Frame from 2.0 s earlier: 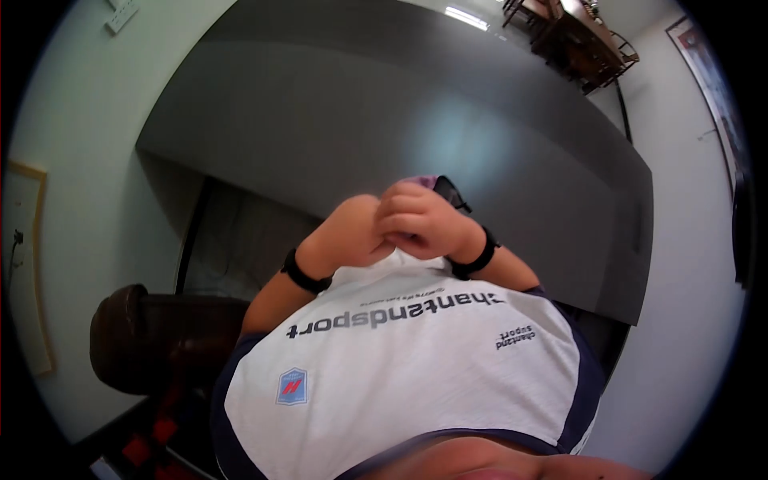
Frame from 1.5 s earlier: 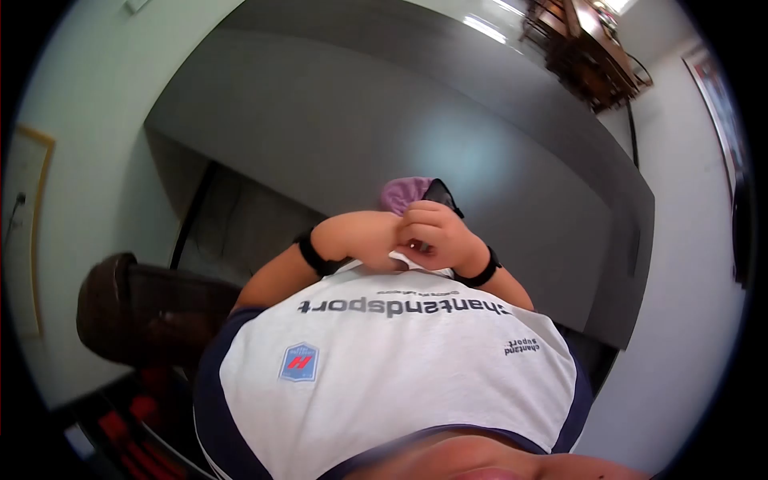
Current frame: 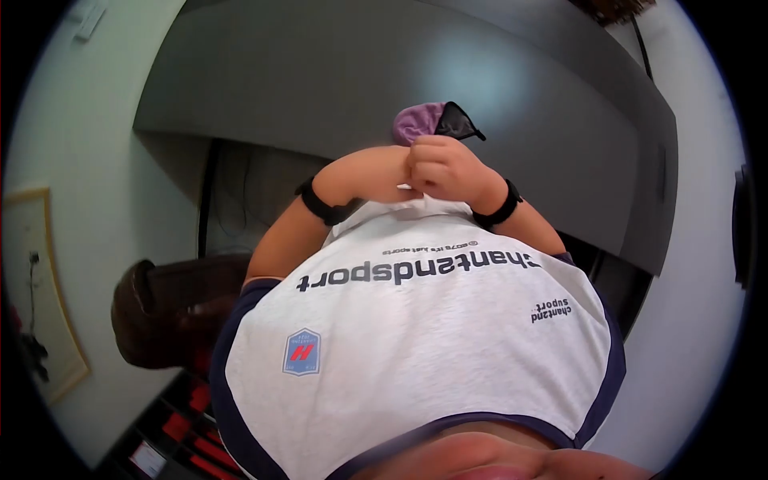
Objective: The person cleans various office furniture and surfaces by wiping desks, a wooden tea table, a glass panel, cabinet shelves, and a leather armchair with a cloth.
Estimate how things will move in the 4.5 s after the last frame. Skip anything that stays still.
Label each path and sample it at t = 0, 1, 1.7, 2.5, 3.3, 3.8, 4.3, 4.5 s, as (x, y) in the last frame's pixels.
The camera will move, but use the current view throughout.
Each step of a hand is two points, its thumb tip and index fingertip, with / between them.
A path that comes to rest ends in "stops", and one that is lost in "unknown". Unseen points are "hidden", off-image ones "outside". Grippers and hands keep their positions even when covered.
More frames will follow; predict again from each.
purple cleaning cloth with black trim: (430, 121) (513, 170) (324, 125) (370, 86) (513, 154) (555, 123) (591, 227) (585, 224)
left hand: (410, 200)/(427, 187) (479, 177)/(500, 162) (318, 145)/(312, 113) (375, 105)/(365, 74) (516, 162)/(519, 126) (558, 132)/(546, 102) (580, 243)/(594, 223) (577, 232)/(588, 207)
right hand: (413, 182)/(423, 180) (516, 192)/(533, 163) (354, 133)/(350, 113) (434, 202)/(437, 194) (496, 284)/(499, 276) (567, 286)/(569, 278) (587, 245)/(607, 231) (589, 240)/(607, 225)

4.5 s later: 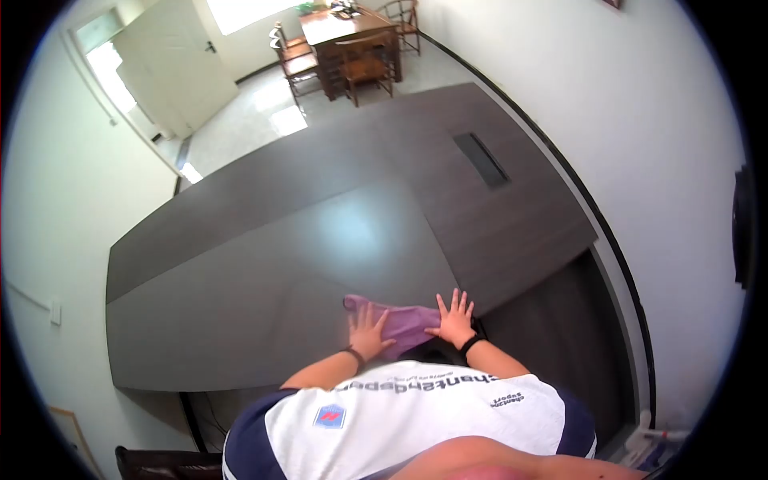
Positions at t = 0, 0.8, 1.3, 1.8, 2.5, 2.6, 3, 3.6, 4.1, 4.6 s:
purple cleaning cloth with black trim: (401, 324) (376, 335) (367, 338) (357, 342) (359, 325) (354, 315) (357, 334) (278, 377) (266, 368) (304, 311)
left hand: (395, 340)/(387, 308) (369, 363)/(337, 341) (370, 352)/(332, 325) (362, 351)/(334, 326) (356, 342)/(345, 311) (350, 335)/(341, 305) (355, 346)/(339, 325) (277, 391)/(250, 385) (265, 376)/(239, 376) (308, 322)/(281, 308)
right hand: (426, 330)/(441, 294) (400, 334)/(404, 300) (380, 334)/(390, 294) (369, 342)/(367, 311) (381, 332)/(384, 304) (372, 318)/(376, 291) (377, 325)/(380, 298) (374, 349)/(366, 331) (377, 360)/(374, 336) (363, 329)/(357, 307)

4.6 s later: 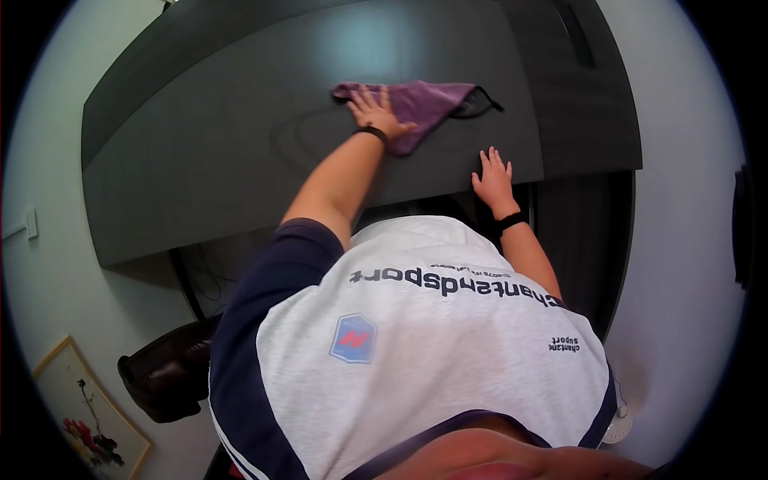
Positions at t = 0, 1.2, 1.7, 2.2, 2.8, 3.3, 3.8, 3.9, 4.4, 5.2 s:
purple cleaning cloth with black trim: (415, 108) (423, 139) (441, 151) (479, 103) (395, 153) (527, 88) (545, 178) (544, 171) (527, 112) (315, 143)
left hand: (413, 126)/(381, 85) (415, 150)/(382, 107) (421, 192)/(421, 164) (366, 185)/(356, 157) (374, 200)/(321, 174) (372, 197)/(320, 172) (373, 191)/(321, 167) (374, 190)/(322, 164) (379, 196)/(326, 170) (283, 208)/(258, 177)
right hand: (475, 177)/(486, 148) (450, 159)/(467, 122) (443, 167)/(470, 127) (481, 108)/(498, 76) (391, 172)/(386, 129) (526, 94)/(541, 71) (541, 198)/(552, 167) (541, 190)/(551, 159) (517, 98)/(543, 77) (315, 145)/(309, 111)

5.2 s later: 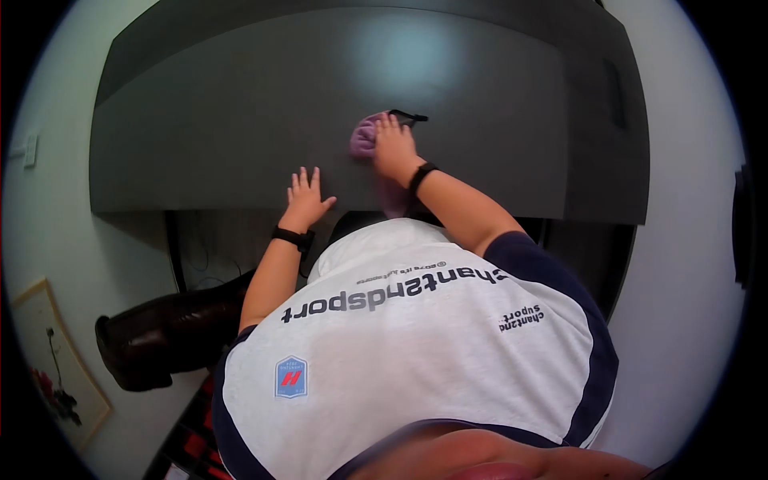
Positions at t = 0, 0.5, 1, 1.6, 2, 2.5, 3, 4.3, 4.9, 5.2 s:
purple cleaning cloth with black trim: (379, 150) (430, 130) (428, 118) (520, 163) (441, 163) (458, 92) (503, 158) (458, 85) (362, 132) (286, 160)
right hand: (379, 152)/(381, 121) (430, 124)/(435, 92) (423, 118)/(418, 93) (533, 160)/(543, 141) (439, 175)/(443, 145) (458, 82)/(467, 61) (510, 150)/(524, 129) (519, 147)/(536, 131) stops

